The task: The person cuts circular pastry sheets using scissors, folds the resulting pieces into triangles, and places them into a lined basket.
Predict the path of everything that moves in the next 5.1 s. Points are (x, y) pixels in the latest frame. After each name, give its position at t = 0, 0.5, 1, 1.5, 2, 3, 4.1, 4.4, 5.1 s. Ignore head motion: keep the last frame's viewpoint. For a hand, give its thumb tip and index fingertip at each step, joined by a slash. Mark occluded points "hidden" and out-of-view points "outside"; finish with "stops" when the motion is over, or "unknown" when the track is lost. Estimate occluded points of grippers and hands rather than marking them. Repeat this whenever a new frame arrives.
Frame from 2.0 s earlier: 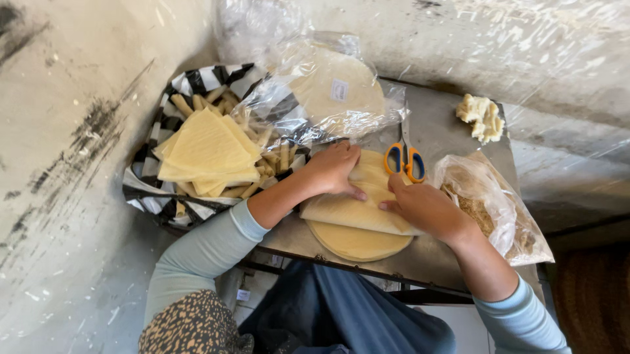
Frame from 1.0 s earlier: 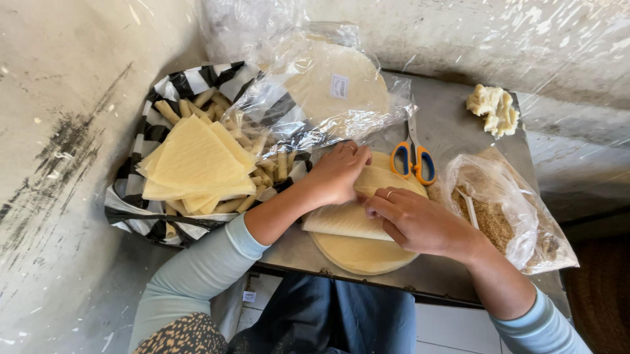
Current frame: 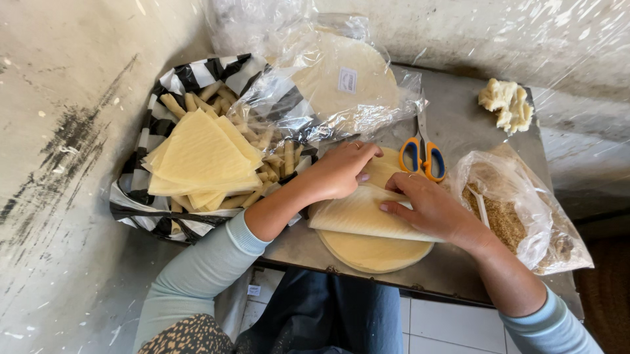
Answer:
orange-handled scissors: (421, 141) (421, 141) (421, 141) (421, 141) (421, 141) (422, 151) (339, 268) (342, 262) (350, 246)
bunch of folded pastry sheets: (372, 209) (371, 210) (377, 209) (381, 210) (397, 224) (369, 115) (340, 93) (336, 92) (353, 91)
left hand: (368, 177)/(377, 155) (374, 188)/(372, 152) (373, 211)/(376, 170) (371, 214)/(376, 191) (369, 211)/(378, 212) (354, 118)/(360, 118) (319, 88)/(336, 75) (314, 84)/(332, 74) (321, 98)/(351, 84)
right hand: (383, 208)/(391, 194) (381, 206)/(391, 191) (379, 207)/(394, 155) (387, 210)/(394, 193) (410, 222)/(395, 210) (424, 159)/(447, 151) (365, 322)/(304, 304) (369, 312)/(305, 302) (364, 302)/(315, 274)

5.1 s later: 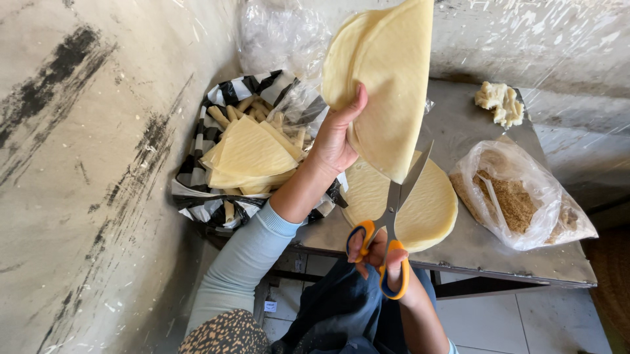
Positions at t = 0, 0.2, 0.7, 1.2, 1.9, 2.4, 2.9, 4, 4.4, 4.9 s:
orange-handled scissors: (388, 217) (389, 219) (384, 222) (389, 220) (388, 217) (390, 224) (393, 221) (419, 187) (419, 193) (436, 184)
bunch of folded pastry sheets: (384, 84) (383, 84) (388, 88) (384, 88) (390, 93) (407, 98) (403, 96) (424, 104) (420, 103) (434, 115)
left hand: (360, 89)/(380, 80) (356, 91)/(376, 78) (353, 94)/(380, 82) (350, 97)/(377, 82) (354, 106)/(383, 91) (365, 116)/(386, 100) (368, 113)/(387, 97) (387, 120)/(392, 109) (385, 120)/(395, 110) (395, 130)/(403, 115)
right hand: (411, 255)/(357, 247) (410, 264)/(363, 251) (400, 273)/(354, 250) (397, 265)/(362, 250) (401, 263)/(359, 238) (400, 259)/(362, 234) (397, 258)/(371, 236) (432, 233)/(380, 207) (428, 239)/(386, 214) (445, 234)/(398, 202)

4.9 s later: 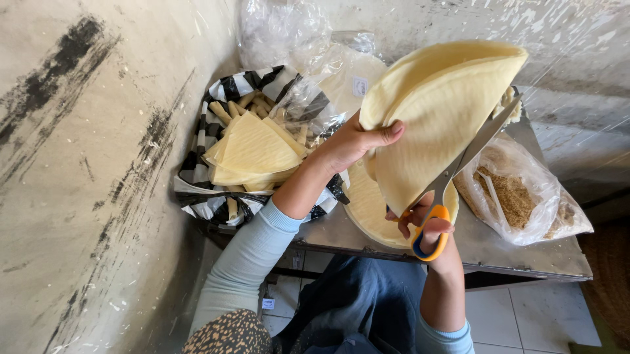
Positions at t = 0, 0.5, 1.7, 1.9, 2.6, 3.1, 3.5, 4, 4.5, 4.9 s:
orange-handled scissors: (440, 183) (449, 187) (459, 198) (465, 199) (460, 202) (467, 217) stops
bunch of folded pastry sheets: (438, 114) (448, 126) (451, 146) (450, 156) (444, 159) (416, 151) (414, 152) (406, 157) (407, 189) (416, 179)
left hand: (399, 129)/(406, 113) (408, 136)/(416, 118) (413, 158)/(423, 147) (416, 164)/(424, 152) (413, 158)/(419, 151) (395, 152)/(412, 144) (400, 145)/(411, 142) (404, 146)/(413, 143) (410, 173)/(414, 170) (401, 173)/(391, 143)
right hand: (449, 233)/(400, 201) (463, 235)/(406, 204) (472, 247)/(410, 216) (487, 247)/(420, 219) (447, 242)/(417, 230) (474, 235)/(499, 224) (426, 215)/(472, 185) (416, 196)/(432, 178) (440, 196)/(441, 187) (463, 172)/(469, 168)

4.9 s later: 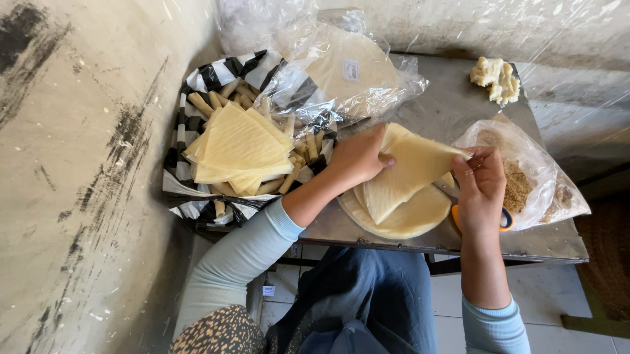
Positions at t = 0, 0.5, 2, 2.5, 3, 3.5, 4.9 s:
orange-handled scissors: (459, 205) (459, 205) (459, 205) (459, 205) (459, 205) (460, 204) (368, 303)
bunch of folded pastry sheets: (409, 169) (427, 173) (403, 302) (406, 312) (395, 314) (360, 274) (338, 209)
left hand: (394, 163)/(383, 132) (385, 187)/(427, 208) (392, 292)/(388, 277) outside/(404, 303) (414, 335)/(404, 314) (352, 273)/(357, 268) (315, 196)/(341, 189)
right hand: (458, 161)/(464, 156) (454, 173)/(463, 160) (427, 296)/(434, 287) (432, 305)/(434, 305) (409, 321)/(413, 319) (467, 241)/(483, 219) outside/(359, 338)

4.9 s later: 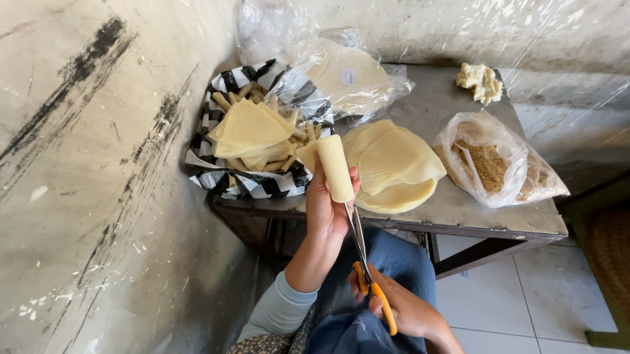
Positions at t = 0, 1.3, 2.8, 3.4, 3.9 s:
orange-handled scissors: (363, 262) (367, 252) (375, 258) (381, 264) (391, 260)
bunch of folded pastry sheets: (333, 167) (336, 179) (358, 208) (339, 199) (240, 121)
left hand: (314, 155)/(335, 152) (305, 178)/(327, 163) (332, 197)/(350, 188) (321, 190)/(334, 185) (248, 106)/(227, 119)
right hand: (373, 300)/(351, 280) (398, 291)/(354, 288) (386, 297)/(356, 283) (384, 298)/(365, 289) (395, 301)/(367, 285)

